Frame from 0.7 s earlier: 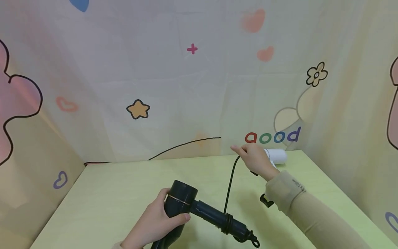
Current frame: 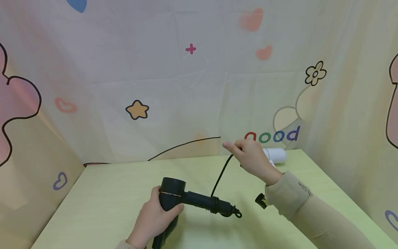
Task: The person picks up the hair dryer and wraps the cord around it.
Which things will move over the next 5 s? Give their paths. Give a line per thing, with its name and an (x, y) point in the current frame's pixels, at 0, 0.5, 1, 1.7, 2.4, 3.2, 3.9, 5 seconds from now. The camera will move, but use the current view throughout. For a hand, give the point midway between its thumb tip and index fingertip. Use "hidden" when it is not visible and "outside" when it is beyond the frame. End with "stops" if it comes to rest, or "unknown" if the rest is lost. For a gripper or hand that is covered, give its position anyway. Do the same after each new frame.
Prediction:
black hair dryer with cord: (178, 201) (173, 196) (167, 190) (161, 181) (158, 178) (157, 177) (162, 180) (177, 197)
left hand: (177, 190) (171, 186) (165, 182) (159, 175) (156, 173) (156, 173) (162, 177) (178, 188)
right hand: (232, 149) (227, 162) (227, 181) (226, 202) (220, 217) (226, 207) (227, 197) (231, 173)

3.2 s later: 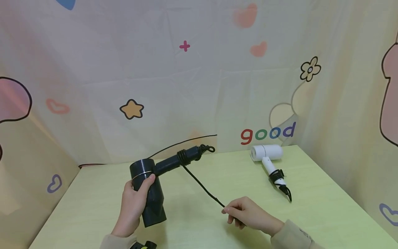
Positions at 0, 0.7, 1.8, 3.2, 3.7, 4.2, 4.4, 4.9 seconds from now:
black hair dryer with cord: (153, 176) (158, 180) (174, 197) (176, 206) (174, 202) (170, 194) (169, 191) (168, 186)
left hand: (152, 173) (158, 176) (174, 187) (175, 194) (173, 190) (169, 184) (168, 182) (166, 177)
right hand: (223, 205) (224, 195) (227, 171) (221, 157) (218, 161) (216, 172) (215, 178) (216, 191)

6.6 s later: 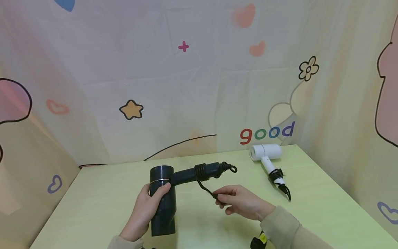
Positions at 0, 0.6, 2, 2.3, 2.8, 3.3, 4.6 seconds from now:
black hair dryer with cord: (169, 185) (178, 194) (192, 193) (191, 190) (198, 184) (211, 173) (236, 158)
left hand: (168, 180) (178, 186) (193, 182) (191, 179) (198, 174) (194, 176) (184, 186)
right hand: (214, 191) (220, 187) (220, 194) (219, 199) (225, 192) (236, 182) (248, 171)

